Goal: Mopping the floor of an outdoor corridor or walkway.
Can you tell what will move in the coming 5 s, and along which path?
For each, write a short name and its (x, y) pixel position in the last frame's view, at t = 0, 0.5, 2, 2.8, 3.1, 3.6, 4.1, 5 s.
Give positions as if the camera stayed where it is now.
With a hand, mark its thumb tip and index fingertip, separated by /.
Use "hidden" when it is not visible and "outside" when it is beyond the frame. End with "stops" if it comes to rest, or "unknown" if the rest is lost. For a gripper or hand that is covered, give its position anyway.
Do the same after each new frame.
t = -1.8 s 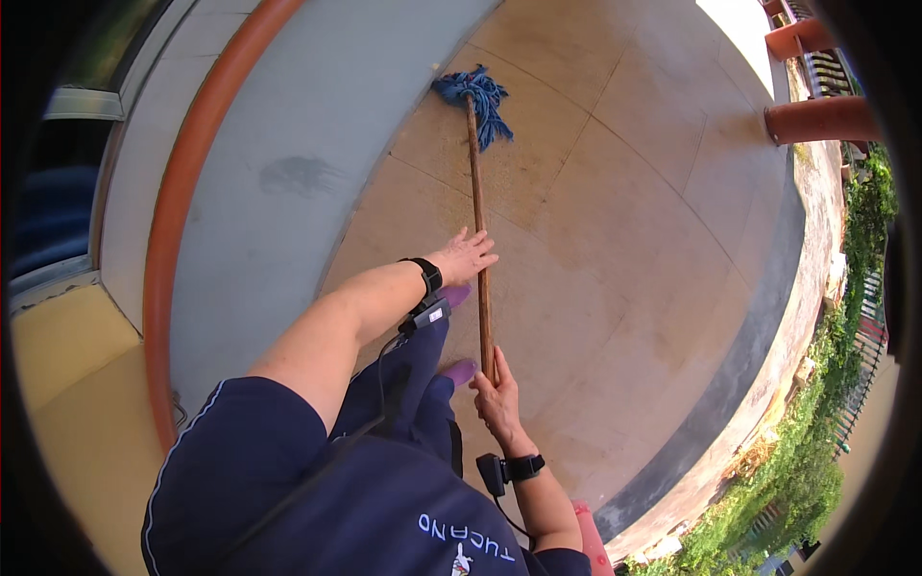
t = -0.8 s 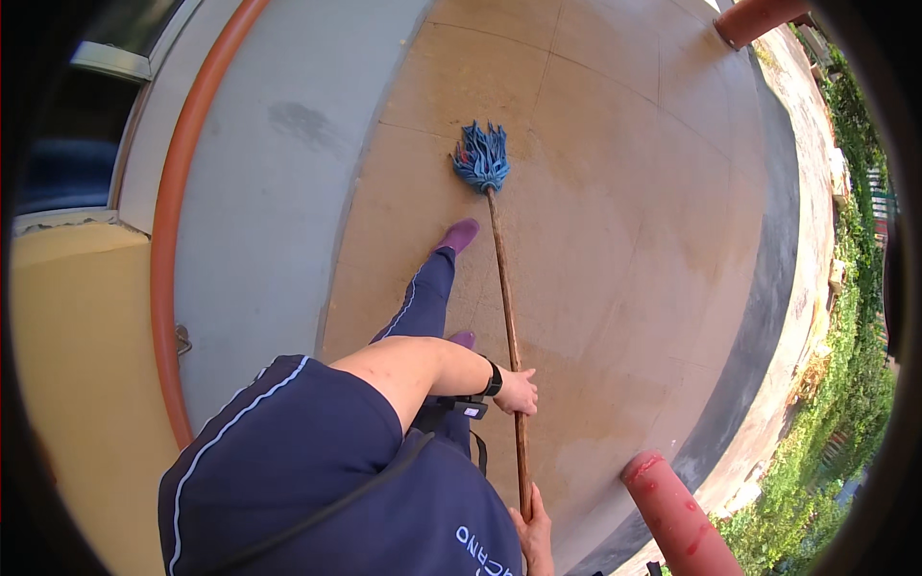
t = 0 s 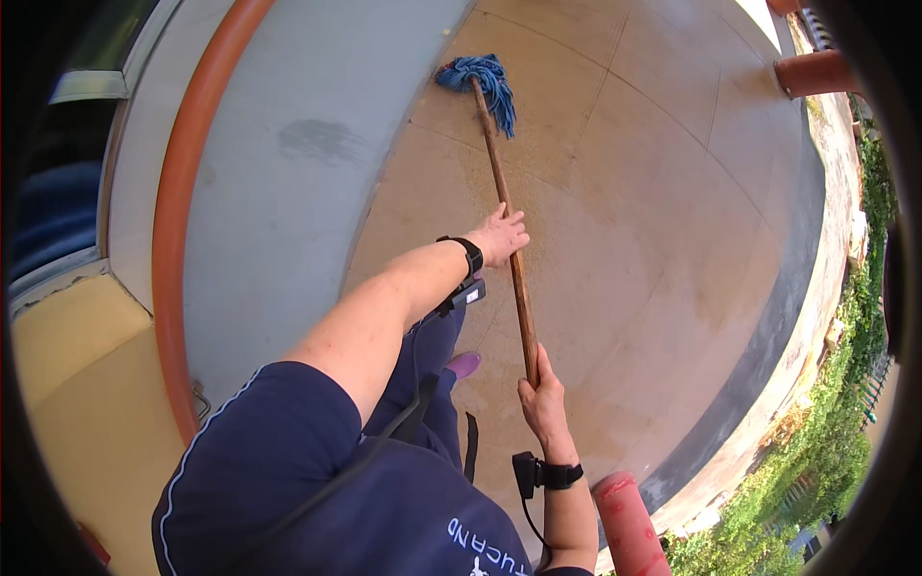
blue string mop with wooden handle: (498, 176) (480, 214) (625, 253) (535, 478) (567, 465) (686, 371) (620, 433) (618, 459)
left hand: (500, 253)/(521, 237) (490, 289)/(503, 279) (580, 299)/(602, 289) (471, 545)/(475, 540) (524, 516)/(526, 513) (628, 397)/(657, 386) (576, 481)/(594, 478) (575, 494)/(582, 493)
right hand: (531, 375)/(545, 337) (505, 415)/(520, 376) (586, 362)/(585, 352) outside (504, 569)/(520, 558) (638, 424)/(642, 414) (559, 521)/(569, 511) (552, 541)/(557, 531)

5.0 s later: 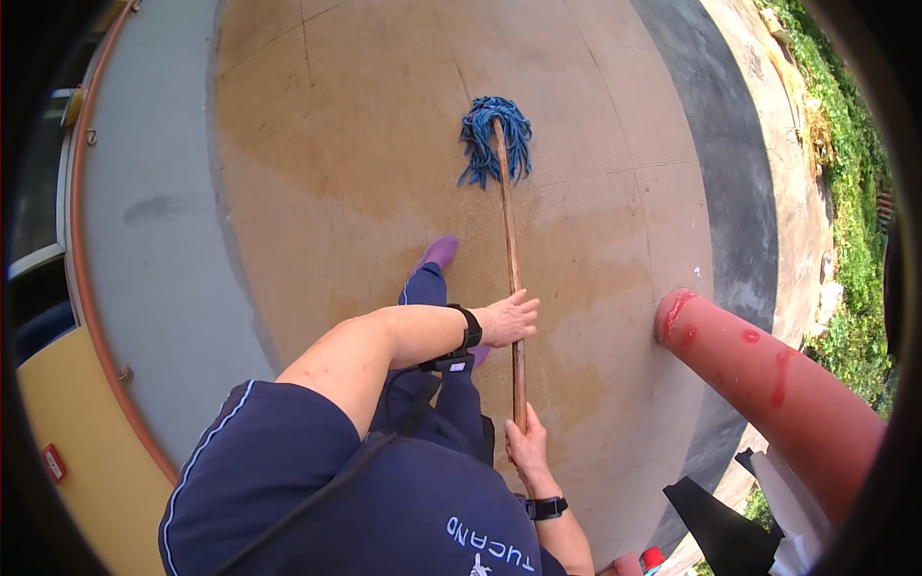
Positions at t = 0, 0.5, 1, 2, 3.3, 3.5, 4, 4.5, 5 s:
blue string mop with wooden handle: (511, 238) (508, 70) (518, 306) (595, 125) (538, 352) (613, 251) (661, 112) (578, 310) (612, 280)
left hand: (515, 330)/(530, 325) (440, 238)/(461, 201) (501, 410)/(511, 404) (558, 211)/(593, 198) (473, 447)/(479, 443) (572, 328)/(596, 327) (382, 216)/(382, 207) (419, 298)/(419, 291) (419, 288)/(417, 281)
right hand: (510, 417)/(517, 399) (523, 160)/(519, 163) (500, 490)/(504, 476) (571, 233)/(577, 216) (451, 518)/(474, 501) (558, 411)/(574, 388) (630, 182)/(639, 175) (533, 489)/(548, 471) (582, 450)/(593, 431)

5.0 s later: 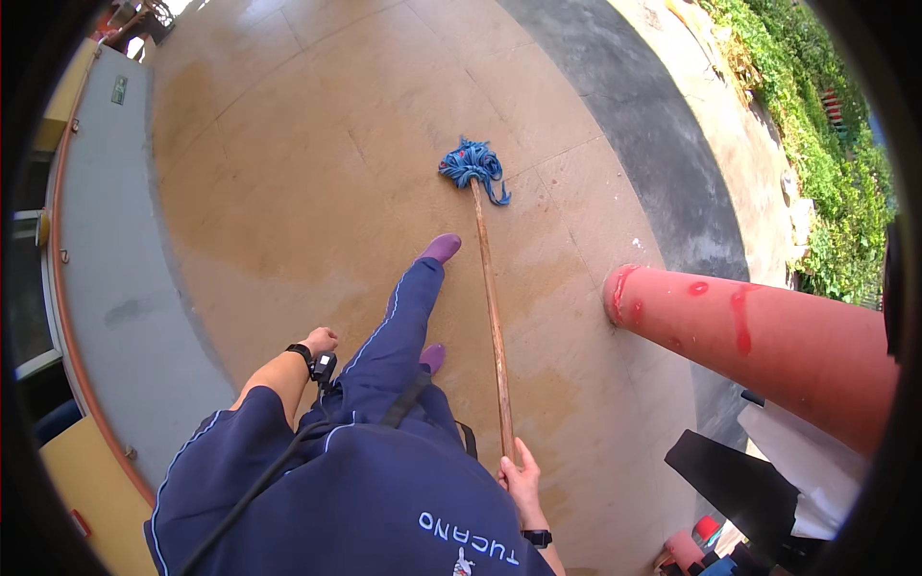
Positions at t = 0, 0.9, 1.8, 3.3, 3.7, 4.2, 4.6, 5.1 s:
blue string mop with wooden handle: (490, 285) (532, 143) (536, 353) (463, 406) (543, 339) (615, 282) (498, 365) (508, 369)
left hand: (337, 340)/(337, 334) (343, 251)/(345, 250) (372, 291)/(371, 289) (386, 300)/(387, 297) (386, 260)/(388, 257) (421, 203)/(421, 201) (424, 302)/(425, 298) (386, 323)/(387, 319)
right hand: (505, 455)/(517, 434) (538, 274)/(541, 268) (511, 518)/(524, 510) (365, 531)/(377, 530) (441, 452)/(448, 452) (523, 365)/(528, 366) (390, 496)/(398, 496) (445, 509)/(450, 508)

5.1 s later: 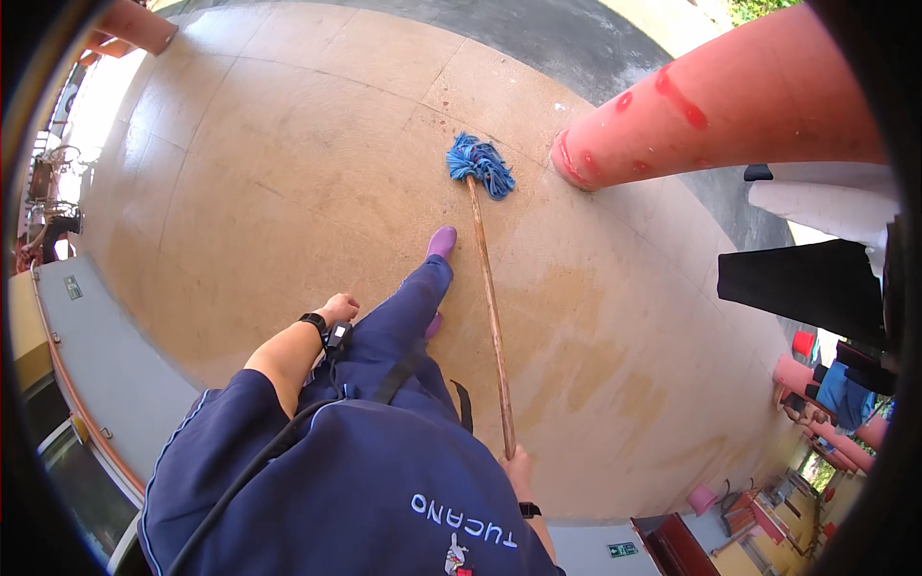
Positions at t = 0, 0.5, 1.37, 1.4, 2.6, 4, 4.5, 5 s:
blue string mop with wooden handle: (490, 285) (488, 92) (557, 306) (558, 305) (316, 311) (245, 398) (328, 405) (416, 410)
left hand: (357, 308)/(359, 304) (367, 253)/(367, 251) (575, 364)/(601, 349) (590, 384)/(621, 370) (388, 306)/(378, 291) (285, 379)/(284, 368) (401, 386)/(404, 375) (518, 410)/(528, 398)
right hand: (505, 452)/(511, 449) (522, 202)/(522, 204) (627, 472)/(632, 462) (632, 473)/(637, 463) (444, 327)/(425, 310) (304, 391)/(296, 383) (452, 402)/(427, 392) (598, 453)/(578, 431)

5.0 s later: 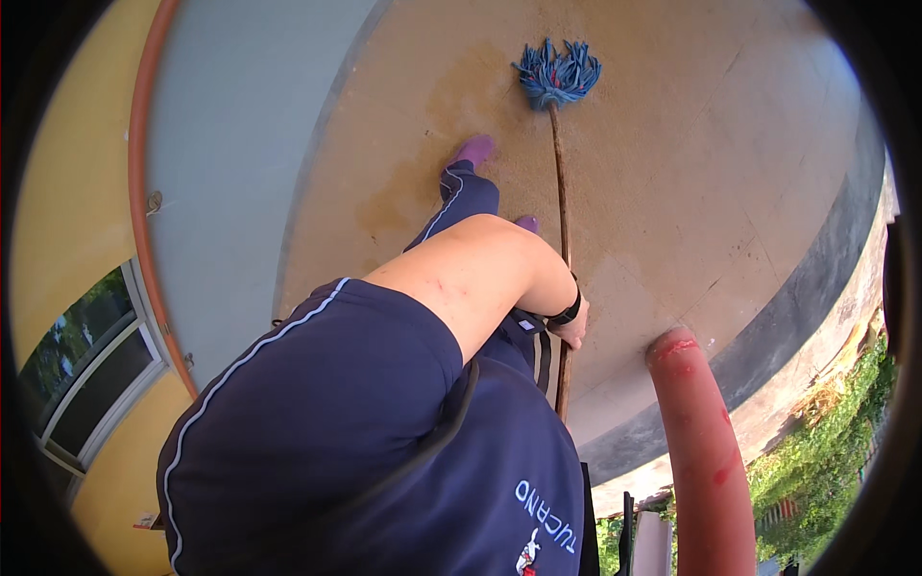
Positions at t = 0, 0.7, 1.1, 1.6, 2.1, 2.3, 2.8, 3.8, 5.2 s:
blue string mop with wooden handle: (562, 194) outside outside (491, 35) (469, 175) (473, 88) outside (409, 184) (413, 176)
left hand: (559, 329)/(568, 338) (393, 85)/(399, 84) (318, 164)/(323, 157) (345, 112)/(352, 104) (342, 174)/(350, 168) (348, 156)/(355, 152) (297, 145)/(303, 142) (321, 192)/(327, 188) (308, 200)/(314, 195)
right hand: (555, 449)/(573, 421) (525, 48)/(532, 47) outside (492, 195)/(506, 174) (430, 374)/(455, 355) (451, 282)/(475, 262) outside (385, 382)/(405, 366) (389, 344)/(406, 328)

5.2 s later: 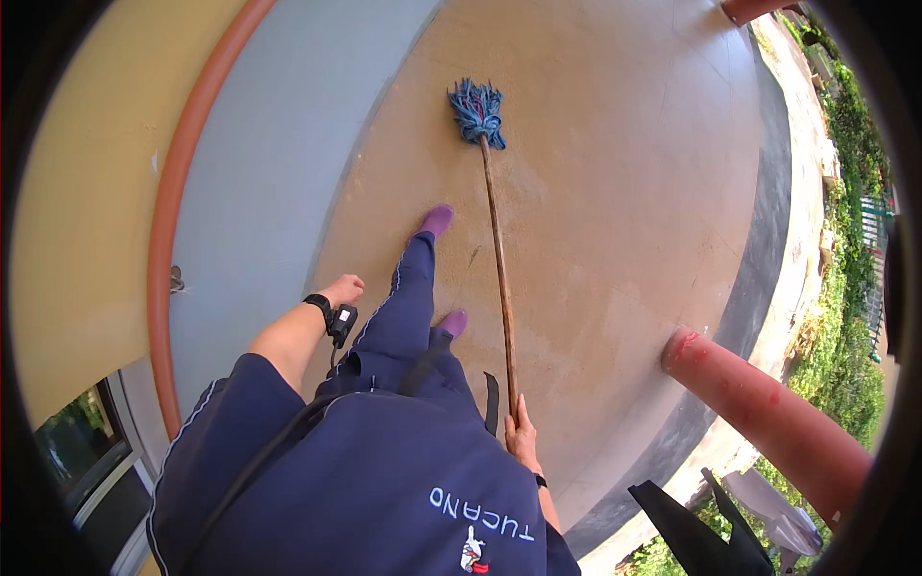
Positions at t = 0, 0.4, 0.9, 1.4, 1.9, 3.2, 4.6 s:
blue string mop with wooden handle: (498, 242) (500, 317) (509, 82) (453, 108) (438, 306) (439, 264) (593, 230)
left hand: (361, 289)/(364, 283) (378, 291)/(382, 287) (350, 247)/(353, 243) (350, 236)/(353, 233) (452, 339)/(476, 334) (449, 335)/(463, 314) (331, 330)/(333, 322)
right hand: (511, 412)/(527, 390) (501, 497)/(519, 480) (540, 187)/(546, 162) (489, 255)/(501, 220) (503, 490)/(507, 462) (461, 424)/(464, 409) (576, 322)/(592, 308)

